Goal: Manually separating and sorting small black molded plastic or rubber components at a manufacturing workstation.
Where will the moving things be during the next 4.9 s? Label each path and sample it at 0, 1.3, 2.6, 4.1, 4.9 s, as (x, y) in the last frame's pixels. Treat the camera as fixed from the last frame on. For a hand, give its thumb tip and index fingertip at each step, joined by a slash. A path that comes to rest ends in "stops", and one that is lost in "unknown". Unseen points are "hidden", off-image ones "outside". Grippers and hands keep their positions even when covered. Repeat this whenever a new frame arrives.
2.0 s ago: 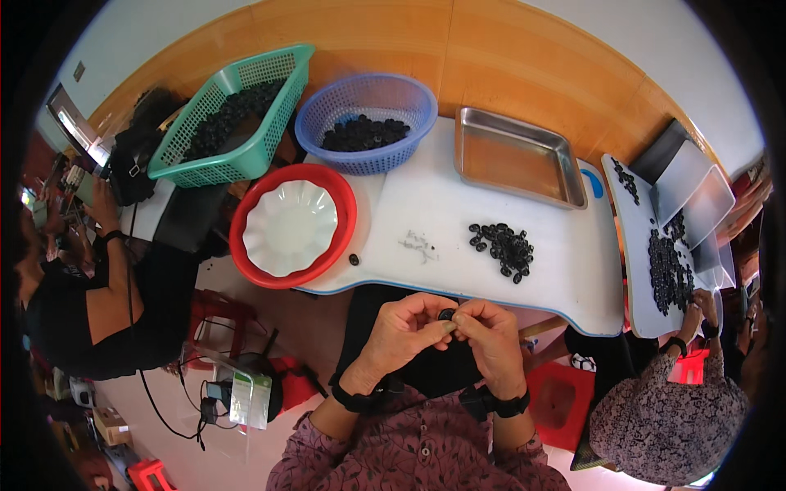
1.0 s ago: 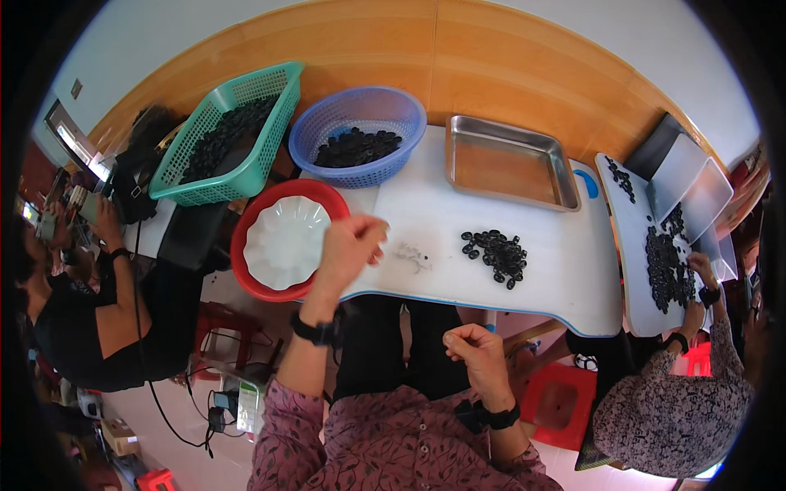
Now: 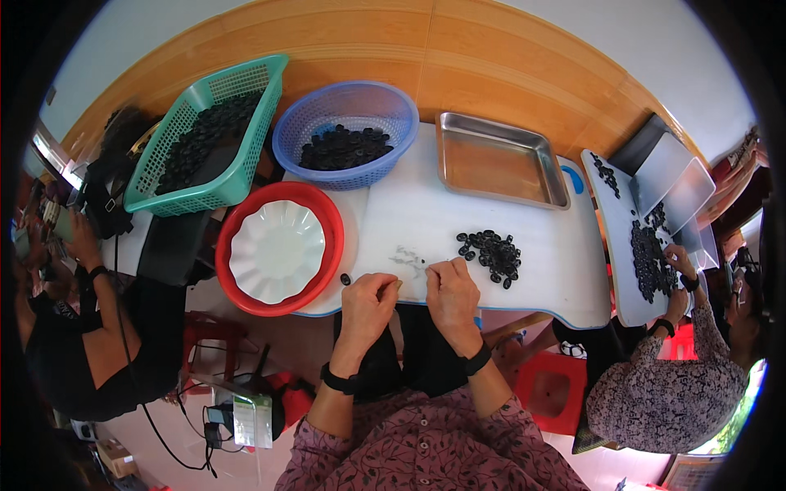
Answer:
left hand: (396, 285)/(393, 281) (434, 309)/(434, 308) unknown
right hand: (434, 271)/(436, 271) (506, 280)/(507, 272) (483, 276)/(485, 270) (447, 311)/(445, 300) (445, 315)/(445, 306)

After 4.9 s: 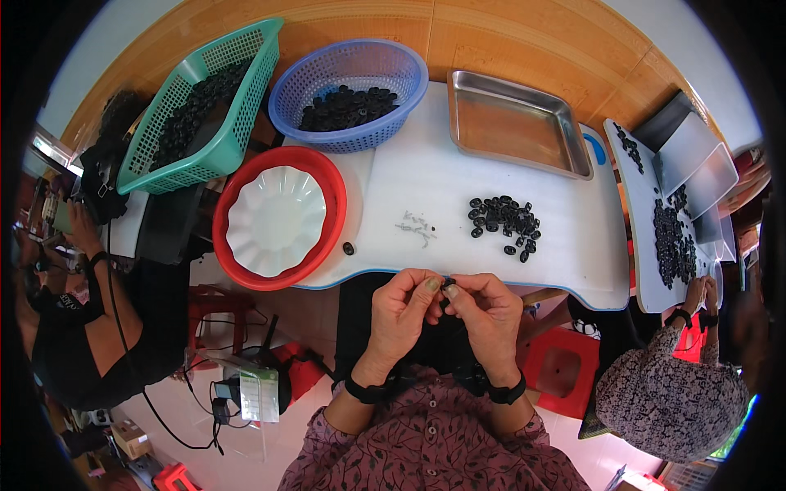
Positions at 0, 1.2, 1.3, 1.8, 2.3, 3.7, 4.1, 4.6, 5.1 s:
small black plastic insert: (448, 282) (447, 282) (448, 282) (448, 283) (448, 283) (465, 285) (473, 280) (503, 278) (509, 277)
right hand: (454, 290)/(454, 281) (454, 290)/(454, 283) (455, 290)/(454, 283) (456, 292)/(454, 283) (454, 290)/(454, 284) (469, 292)/(471, 286) (477, 289)/(477, 279) (501, 283)/(502, 278) (508, 279)/(509, 278)

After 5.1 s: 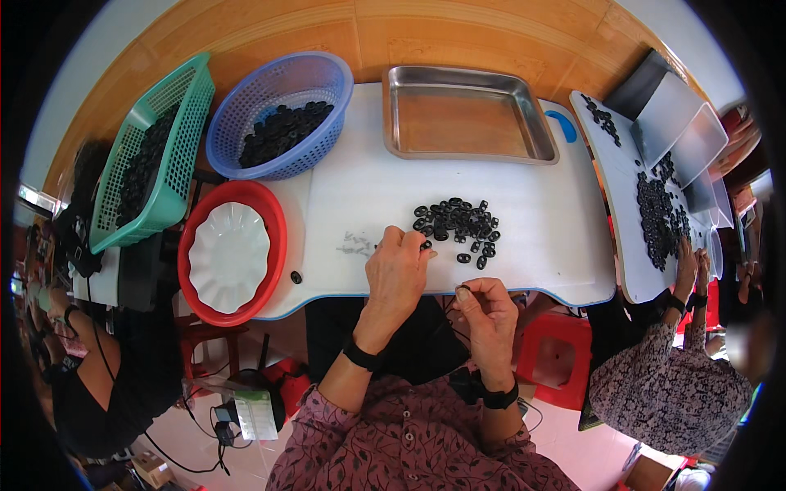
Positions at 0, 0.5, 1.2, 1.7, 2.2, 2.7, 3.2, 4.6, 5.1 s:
small black plastic insert: (464, 288) (461, 288) (448, 292) (433, 301) (431, 303) (434, 302) (432, 302) (422, 307) (423, 315)
black oval plastic housing: (425, 245) (429, 262) (425, 295) (413, 297) (411, 300) (414, 301) (412, 300) (407, 306) (409, 321)
left hand: (430, 254)/(421, 243) (431, 270)/(432, 258) (424, 307)/(428, 281) (412, 309)/(416, 282) (414, 311)/(415, 284) (416, 313)/(417, 286) (414, 313)/(417, 285) (406, 312)/(406, 291) (407, 326)/(406, 311)
right hand: (462, 291)/(465, 289) (457, 293)/(459, 291) (451, 298)/(451, 293) (435, 307)/(436, 297) (433, 310)/(435, 300) (436, 310)/(437, 300) (435, 310)/(437, 300) (433, 314)/(433, 305) (432, 321)/(433, 312)

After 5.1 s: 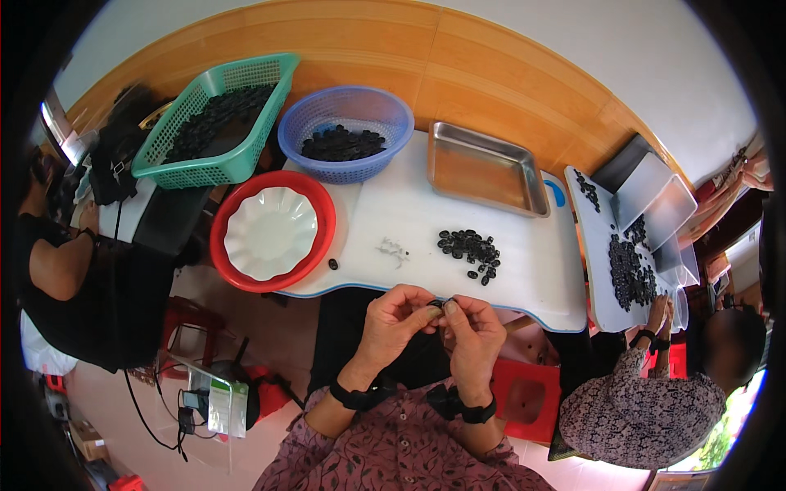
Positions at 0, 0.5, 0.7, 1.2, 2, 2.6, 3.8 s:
small black plastic insert: (447, 302) (436, 308) (434, 308) (433, 311) (435, 323) (437, 335) (430, 337)
black oval plastic housing: (436, 304) (423, 308) (422, 310) (423, 313) (427, 324) (428, 336) (422, 338)
left hand: (433, 310)/(433, 298) (425, 320)/(426, 297) (423, 321)/(423, 299) (426, 325)/(425, 302) (430, 337)/(430, 315) (430, 347)/(430, 326) (423, 347)/(426, 330)
right hand: (454, 306)/(455, 301) (446, 317)/(447, 308) (442, 318)/(443, 309) (440, 320)/(443, 311) (441, 329)/(441, 323) (440, 339)/(441, 335) (433, 339)/(436, 339)

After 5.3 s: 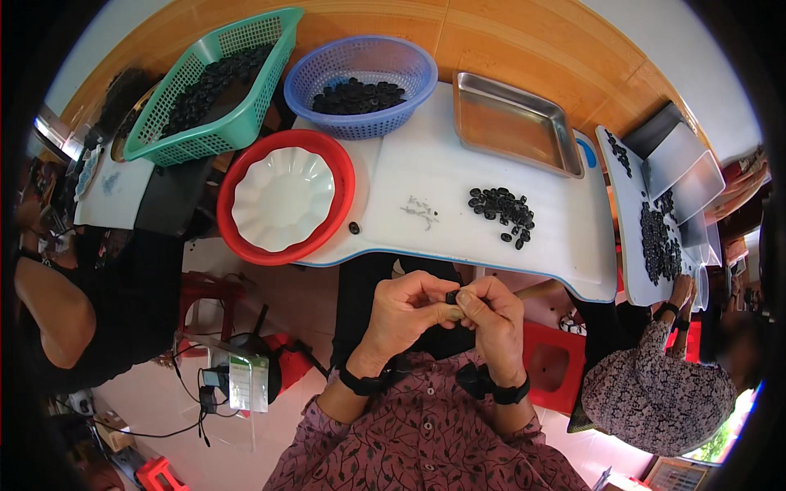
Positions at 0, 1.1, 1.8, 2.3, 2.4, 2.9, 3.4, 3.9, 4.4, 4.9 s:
small black plastic insert: hidden (464, 280) (462, 282) (465, 281) (465, 281) (464, 276) (476, 262) (488, 257) (487, 253) (479, 256)
black oval plastic housing: (452, 297) (447, 288) (443, 282) (446, 279) (445, 278) (451, 278) (462, 258) (456, 235) stops
left hand: (456, 306)/(455, 290) (452, 301)/(451, 274) (449, 294)/(446, 269) (452, 292)/(448, 268) (451, 291)/(447, 268) (455, 289)/(454, 268) (464, 270)/(462, 248) (455, 245)/(457, 225) (471, 267)/(479, 249) (465, 264)/(466, 256)
right hand: (466, 293)/(463, 300) (477, 282)/(467, 276) (462, 288)/(462, 281) (466, 288)/(465, 279) (466, 288)/(465, 279) (464, 282)/(460, 280) (475, 267)/(475, 263) (484, 259)/(484, 258) (487, 257)/(483, 256) (488, 258)/(477, 257)

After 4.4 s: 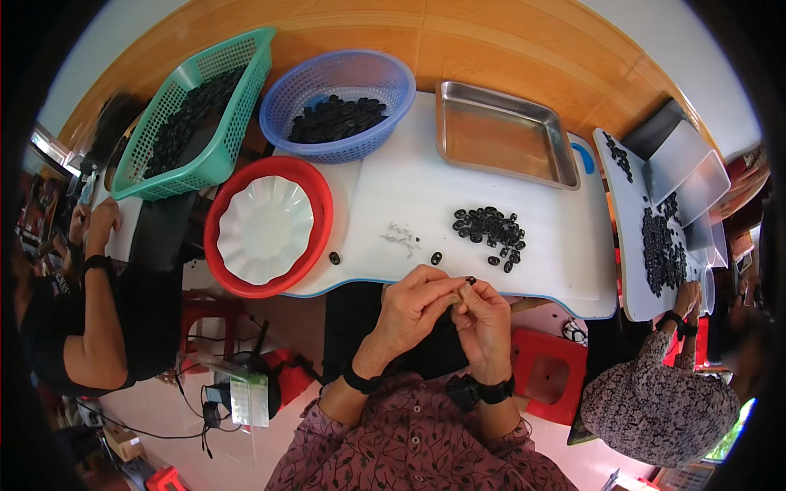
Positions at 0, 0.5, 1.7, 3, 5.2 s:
small black plastic insert: (470, 280) (460, 285) (446, 292) (448, 294) (463, 287)
left hand: (452, 296)/(459, 278) (444, 294)/(445, 287) (431, 284)/(439, 292) (438, 290)/(441, 295) (438, 274)/(436, 269)
right hand: (470, 284)/(466, 283) (469, 287)/(458, 285) (453, 299)/(448, 297) (451, 303)/(452, 288) (464, 294)/(467, 282)

